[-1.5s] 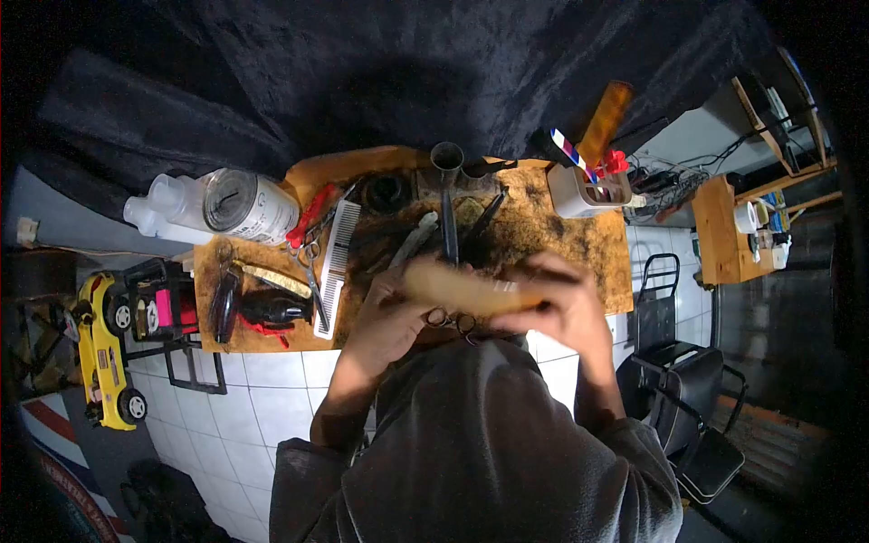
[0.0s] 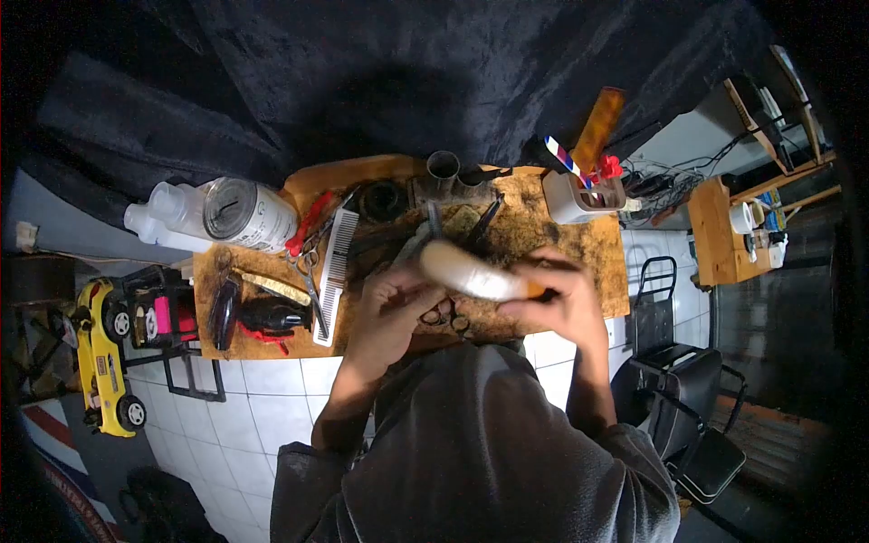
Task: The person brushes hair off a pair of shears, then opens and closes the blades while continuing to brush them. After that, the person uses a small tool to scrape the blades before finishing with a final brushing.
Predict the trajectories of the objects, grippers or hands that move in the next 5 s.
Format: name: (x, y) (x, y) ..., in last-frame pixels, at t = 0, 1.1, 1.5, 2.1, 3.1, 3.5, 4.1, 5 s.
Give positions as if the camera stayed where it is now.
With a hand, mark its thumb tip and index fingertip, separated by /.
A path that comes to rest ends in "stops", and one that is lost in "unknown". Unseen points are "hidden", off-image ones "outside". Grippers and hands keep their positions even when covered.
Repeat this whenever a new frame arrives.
wooden bristle brush: (489, 280) (491, 305) (516, 288) (494, 302) (496, 294) (528, 238) (509, 287) (535, 232)
black barber shears: (440, 265) (448, 257) (464, 264) (469, 262) (446, 261) (458, 269) (456, 267) (465, 279)
left hand: (438, 293)/(444, 268) (442, 281)/(463, 262) (466, 295)/(474, 259) (468, 304)/(479, 266) (434, 280)/(458, 259) (442, 270)/(468, 264) (452, 281)/(465, 272) (448, 280)/(467, 276)
right hand: (504, 313)/(516, 269) (511, 336)/(514, 291) (523, 323)/(534, 284) (507, 334)/(517, 287) (517, 319)/(522, 280) (534, 274)/(551, 243) (522, 320)/(527, 281) (544, 269)/(557, 238)

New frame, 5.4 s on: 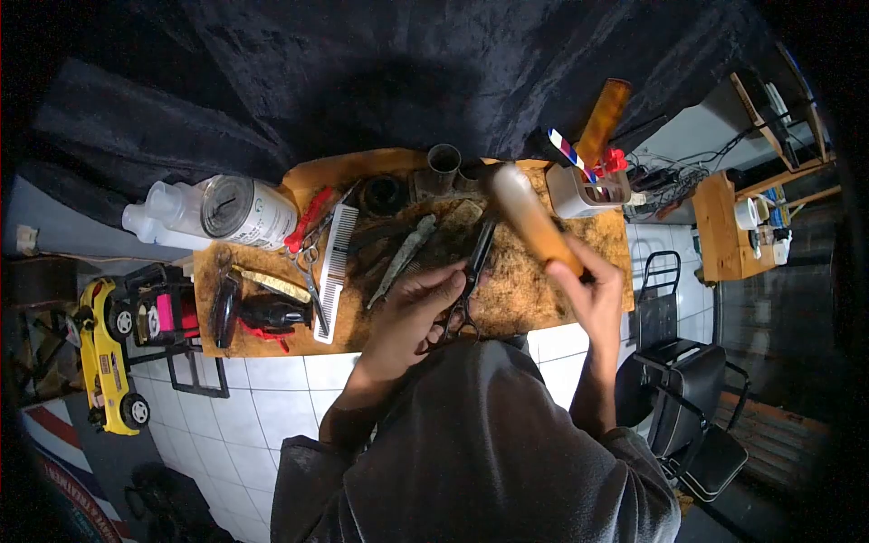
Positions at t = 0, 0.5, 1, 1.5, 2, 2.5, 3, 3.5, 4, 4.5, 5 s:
wooden bristle brush: (538, 231) (512, 259) (478, 313) (493, 380) (655, 303) (717, 274) (701, 246) (685, 238) (678, 247) (668, 277) (664, 275)
black barber shears: (471, 278) (465, 281) (452, 272) (500, 306) (595, 296) (657, 309) (669, 286) (658, 278) (651, 265) (650, 256) (652, 256)
left hand: (459, 278)/(478, 275) (457, 280)/(471, 273) (435, 282)/(454, 276) (493, 314)/(503, 297) (594, 305)/(599, 286) (647, 284)/(649, 302) (674, 298)/(669, 281) (664, 292)/(655, 270) (657, 280)/(649, 256) (653, 277)/(649, 251) (659, 280)/(650, 245)
right hand: (545, 268)/(563, 236) (529, 293)/(535, 256) (505, 340)/(510, 302) (519, 401)/(523, 361) (613, 357)/(628, 304) (685, 288)/(687, 290) (696, 274)/(699, 253) (687, 263)/(692, 241) (684, 274)/(685, 243) (680, 294)/(677, 257) (675, 295)/(673, 261)

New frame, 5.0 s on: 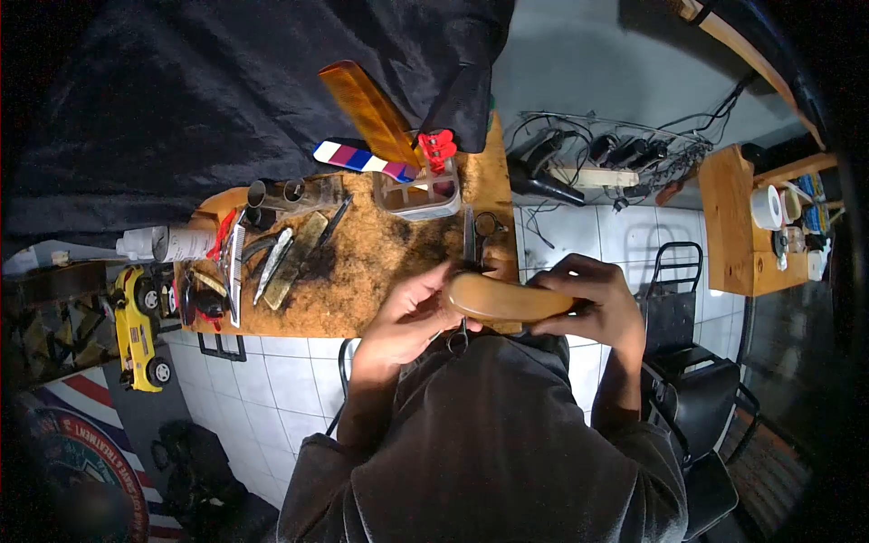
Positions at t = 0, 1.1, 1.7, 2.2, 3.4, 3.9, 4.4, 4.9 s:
wooden bristle brush: (519, 301) (548, 234) (514, 294) (545, 230) (511, 278) (496, 328) (495, 346) (492, 332)
black barber shears: (467, 278) (471, 281) (476, 279) (477, 279) (455, 249) stops
left hand: (464, 314)/(478, 261) (473, 311)/(478, 255) (475, 310)/(485, 262) (477, 308)/(483, 256) (390, 244)/(459, 230) (365, 239)/(457, 220) (365, 238)/(448, 221) (368, 242)/(455, 226)
right hand: (539, 332)/(542, 281) (547, 283)/(569, 234) (534, 323)/(537, 273) (552, 272)/(570, 227) (525, 316)/(533, 265) (521, 358)/(520, 313) (526, 373)/(517, 322) (521, 359)/(515, 307)

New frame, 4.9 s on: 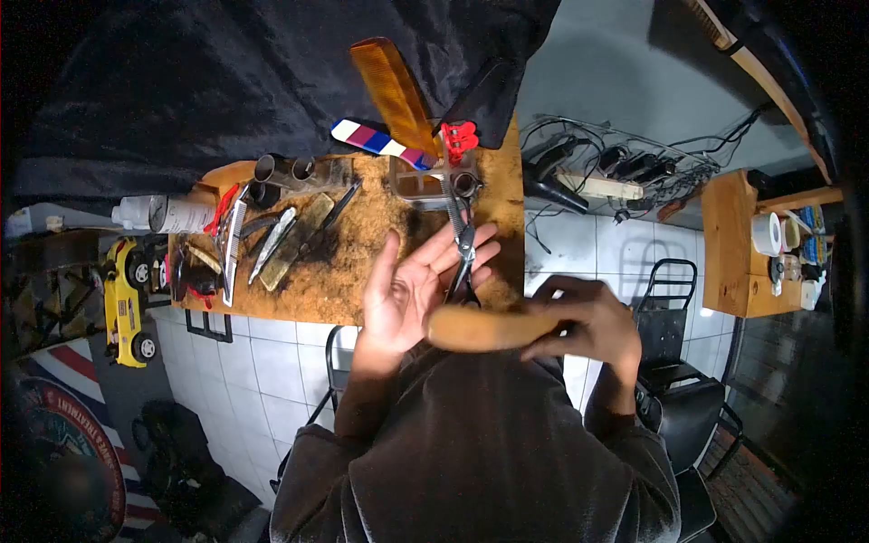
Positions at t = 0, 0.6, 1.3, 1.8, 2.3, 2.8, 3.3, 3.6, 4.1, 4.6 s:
wooden bristle brush: (500, 329) (535, 229) (491, 336) (554, 251) (564, 227) (524, 283) (501, 302) (533, 269) (510, 283) (518, 253)
black barber shears: (464, 244) (479, 266) (458, 244) (471, 265) (479, 277) (480, 274) (476, 269) (470, 271) (470, 266) (464, 272)
left hand: (383, 226)/(471, 219) (400, 232)/(488, 241) (398, 226)/(463, 213) (477, 285)/(478, 243) (486, 309)/(494, 262) (480, 316)/(484, 249) (476, 314)/(479, 261) (473, 310)/(478, 249) (470, 311)/(477, 250) (466, 306)/(478, 250)
right hand: (526, 358)/(524, 306) (540, 282)/(557, 227) (519, 366)/(511, 317) (550, 309)/(564, 258) (564, 271)/(589, 231) (536, 320)/(545, 267) (527, 333)/(531, 282) (539, 310)/(549, 257) (526, 318)/(533, 270) (531, 294)/(542, 248)

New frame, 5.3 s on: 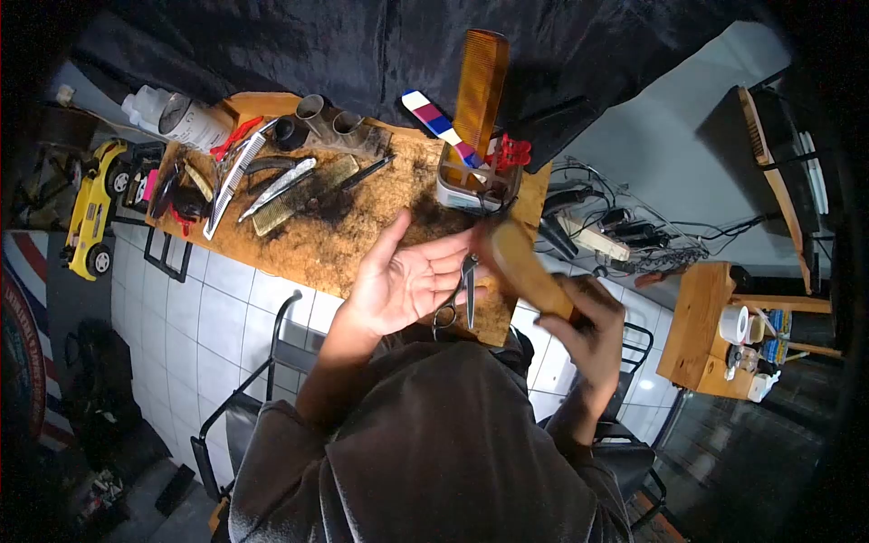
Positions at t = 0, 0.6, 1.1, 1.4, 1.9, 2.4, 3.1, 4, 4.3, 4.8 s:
wooden bristle brush: (530, 277) (495, 323) (486, 357) (515, 282) (493, 333) (490, 357) (550, 251) (515, 300) (557, 245) (565, 244)
black barber shears: (470, 261) (470, 244) (467, 248) (471, 265) (471, 245) (466, 246) (484, 268) (467, 263) (477, 276) (483, 280)
left hand: (392, 209)/(479, 234) (405, 203)/(479, 226) (401, 204)/(479, 230) (398, 211)/(481, 240) (393, 201)/(479, 227) (401, 201)/(478, 227) (472, 283)/(495, 249) (470, 280)/(494, 241) (483, 308)/(509, 252) (486, 316)/(511, 261)
right hand: (532, 325)/(552, 282) (510, 360)/(513, 322) (511, 379)/(507, 336) (521, 328)/(535, 287) (513, 367)/(515, 322) (516, 382)/(509, 338) (548, 295)/(572, 259) (522, 343)/(535, 294) (552, 286)/(582, 255) (561, 289)/(590, 259)

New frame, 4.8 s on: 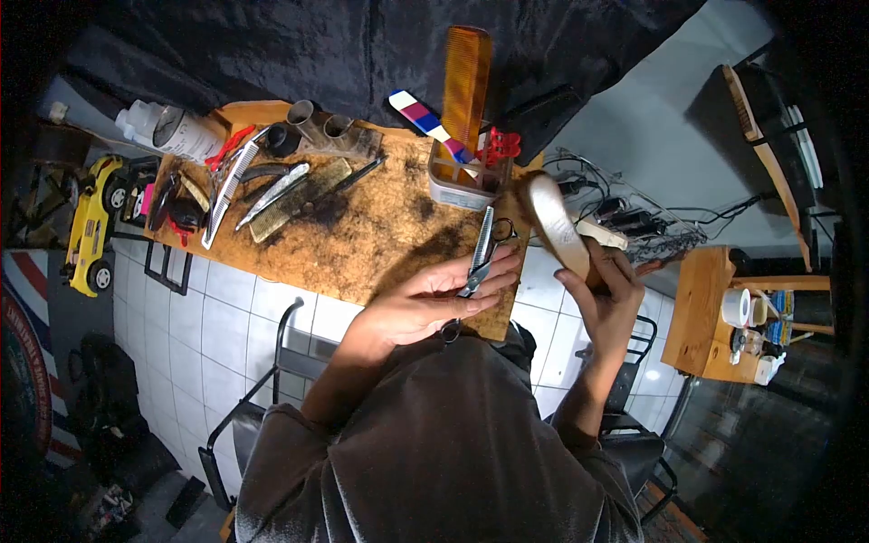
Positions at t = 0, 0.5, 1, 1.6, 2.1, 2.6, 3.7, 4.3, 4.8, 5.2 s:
wooden bristle brush: (559, 233) (555, 245) (546, 245) (478, 308) (480, 275) (489, 269) (481, 273) stops
black barber shears: (478, 273) (474, 273) (469, 268) (456, 253) (390, 237) (401, 238) (442, 244) (425, 276) (425, 281) (425, 286)
left hand: (483, 308)/(505, 252) (481, 306)/(505, 250) (459, 288)/(497, 240) (389, 207)/(486, 221) (385, 231)/(397, 205) (395, 245)/(396, 200) (302, 215)/(401, 183) (387, 246)/(396, 204) (400, 249)/(399, 210) (375, 241)/(388, 216)
right hand: (557, 278)/(585, 247) (551, 295)/(576, 256) (542, 292)/(567, 254) (493, 351)/(496, 298) (499, 310)/(509, 271) (472, 295)/(453, 270) (457, 300)/(463, 249) (445, 326)/(446, 268) (442, 331)/(443, 275) (444, 334)/(442, 278)

